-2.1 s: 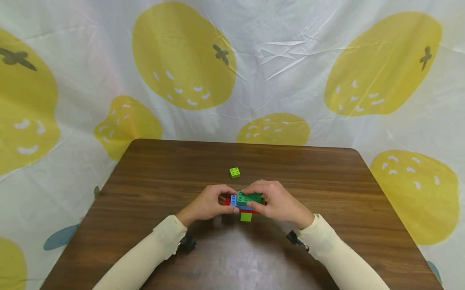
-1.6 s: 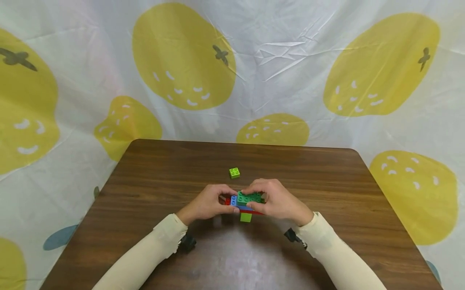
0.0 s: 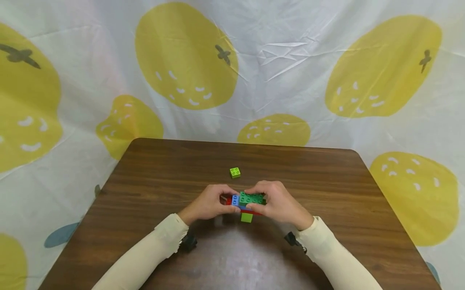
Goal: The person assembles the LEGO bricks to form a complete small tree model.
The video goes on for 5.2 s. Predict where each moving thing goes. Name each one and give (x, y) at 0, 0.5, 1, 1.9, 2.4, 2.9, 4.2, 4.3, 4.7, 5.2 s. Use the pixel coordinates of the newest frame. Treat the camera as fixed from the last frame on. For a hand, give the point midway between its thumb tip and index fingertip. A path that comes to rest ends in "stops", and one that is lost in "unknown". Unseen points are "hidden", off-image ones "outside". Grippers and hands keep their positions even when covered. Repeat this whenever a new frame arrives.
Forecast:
lime green 2x2 brick: (235, 172) (235, 172) (235, 172) (235, 172) (235, 172) (235, 171) (236, 175) (238, 177) (246, 186) (251, 195)
left hand: (242, 201) (243, 201) (243, 201) (236, 176) (237, 169) (239, 171) (240, 175) (241, 176) (248, 185) (254, 193)

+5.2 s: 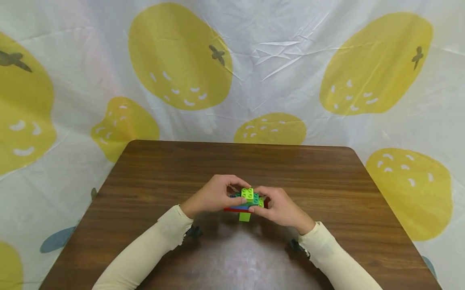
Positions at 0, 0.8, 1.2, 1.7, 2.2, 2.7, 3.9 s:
LEGO tree model with lime trunk and red and blue layers: (246, 209) (245, 210) (245, 210) (245, 210) (245, 210) (244, 209) (245, 195)
dark green 2x4 brick: (249, 201) (249, 201) (248, 201) (246, 200) (246, 201) (245, 200) (245, 179)
lime green 2x2 brick: (247, 194) (248, 195) (247, 195) (247, 194) (247, 195) (246, 193) (246, 173)
left hand: (250, 193) (251, 194) (251, 194) (248, 193) (240, 198) (237, 197) (238, 185)
right hand: (251, 201) (250, 202) (250, 202) (252, 200) (259, 201) (259, 201) (254, 184)

